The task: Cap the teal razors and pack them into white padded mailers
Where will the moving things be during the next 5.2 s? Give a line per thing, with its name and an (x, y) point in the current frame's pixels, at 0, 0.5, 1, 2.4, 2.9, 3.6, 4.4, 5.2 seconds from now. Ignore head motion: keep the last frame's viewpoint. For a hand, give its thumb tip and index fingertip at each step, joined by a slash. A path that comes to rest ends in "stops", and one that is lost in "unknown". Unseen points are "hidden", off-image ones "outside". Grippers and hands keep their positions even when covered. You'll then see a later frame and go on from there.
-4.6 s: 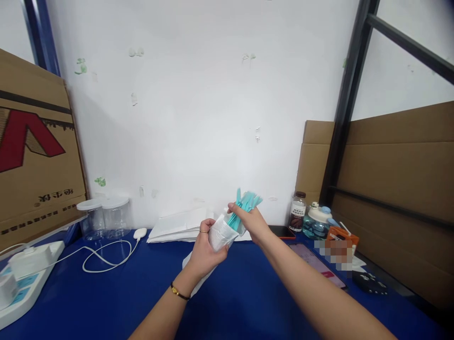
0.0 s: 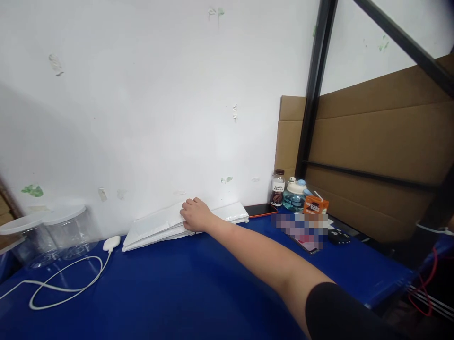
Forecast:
white padded mailer: (162, 223) (145, 218) (210, 267) (200, 230) (169, 229) (178, 227) (199, 236) (145, 276)
bunch of teal razors: hidden hidden hidden (236, 243) (226, 254) (228, 260) stops
right hand: (186, 221)/(185, 217) (182, 193)/(180, 193) (231, 237)/(229, 238) (235, 227)/(238, 240) (235, 235)/(237, 241) (232, 244)/(231, 241) (234, 246)/(229, 243) (242, 257)/(242, 253)

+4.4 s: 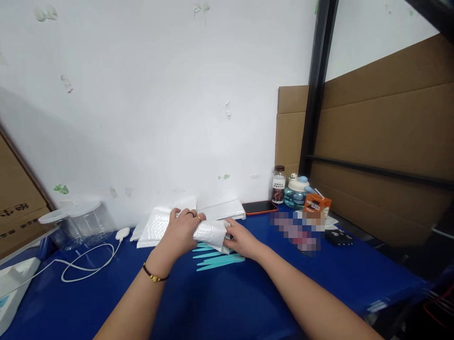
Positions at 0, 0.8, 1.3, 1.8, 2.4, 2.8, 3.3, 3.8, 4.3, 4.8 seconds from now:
white padded mailer: (186, 231) (142, 264) (125, 274) stops
bunch of teal razors: (219, 258) (219, 258) (223, 256) (219, 267) (219, 267) (219, 267) (219, 267) (219, 267) hidden hidden
teal razor: hidden (213, 240) (225, 220) (217, 239) (209, 233) (209, 232) (209, 232) (209, 232) hidden hidden
teal razor: hidden hidden hidden hidden hidden (219, 253) (208, 237) (210, 236) hidden hidden
teal razor: hidden hidden hidden hidden hidden hidden hidden hidden (217, 262) (216, 241)
left hand: (190, 239)/(203, 223) (148, 266)/(152, 232) (221, 268)/(223, 245) (213, 240)/(216, 233) (205, 237)/(208, 231) (216, 252)/(215, 253) (207, 241)/(208, 240) (205, 245)/(205, 246) (216, 266)/(215, 260) (209, 240)/(209, 244)
right hand: (223, 242)/(219, 239) (231, 252)/(232, 249) (241, 221)/(241, 225) (229, 234)/(230, 235) (236, 237)/(236, 236) (233, 252)/(232, 249) (236, 240)/(236, 239) (236, 240)/(237, 240) (233, 268)/(231, 261) (242, 241)/(239, 242)

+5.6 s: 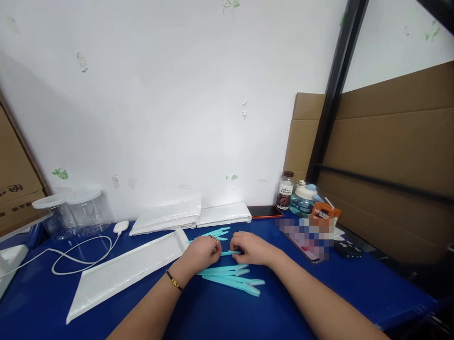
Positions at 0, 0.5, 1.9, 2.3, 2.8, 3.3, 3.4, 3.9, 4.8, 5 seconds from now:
teal razor: (223, 254) (213, 240) hidden hidden hidden hidden hidden hidden hidden hidden
teal razor: hidden (224, 273) (222, 272) (219, 246) hidden hidden hidden hidden hidden hidden
teal razor: hidden hidden hidden (236, 279) (236, 279) (228, 258) (228, 255) (213, 244) hidden hidden
teal razor: hidden hidden hidden hidden hidden (231, 283) (231, 283) (231, 283) (213, 240) hidden
left hand: (217, 253)/(218, 257) (209, 234)/(209, 236) (219, 251)/(218, 249) (210, 246)/(211, 250) (228, 273)/(229, 267) (222, 259)/(221, 261) (222, 254)/(220, 258) (204, 239)/(204, 239) (206, 240)/(205, 243) (216, 251)/(214, 246)
right hand: (237, 257)/(235, 256) (247, 236)/(246, 236) (244, 275)/(238, 269) (240, 248)/(240, 249) (252, 270)/(249, 264) (246, 261)/(244, 260) (243, 257)/(242, 258) (250, 240)/(247, 243) (244, 237)/(245, 239) (244, 242)/(246, 242)

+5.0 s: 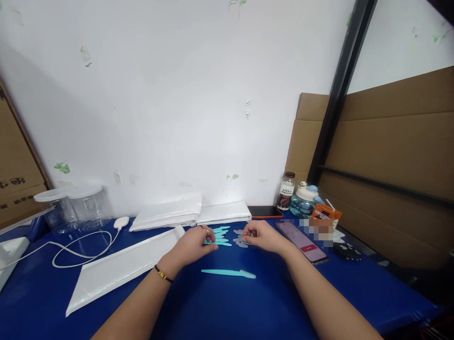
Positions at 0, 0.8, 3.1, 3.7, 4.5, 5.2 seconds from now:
teal razor: (228, 273) (224, 251) (213, 248) (213, 248) (217, 249) (225, 264)
left hand: (215, 249)/(213, 245) (221, 253)/(217, 255) unknown
right hand: (243, 241)/(245, 241) (237, 255)/(236, 250) (244, 242)/(242, 244) (246, 252)/(244, 252) (244, 249)/(241, 251) (246, 244)/(245, 247)

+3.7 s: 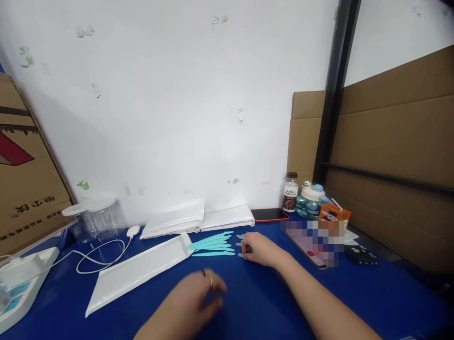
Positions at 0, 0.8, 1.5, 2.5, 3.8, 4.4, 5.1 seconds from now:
teal razor: (214, 254) (218, 254) (223, 270) stops
teal razor: hidden hidden hidden (216, 256) (213, 266) stops
right hand: (247, 256)/(245, 257) (245, 254)/(242, 256) (247, 249)/(246, 251) (237, 252)/(240, 257) (249, 247)/(248, 250) (240, 251)/(240, 254) (245, 242)/(242, 244)

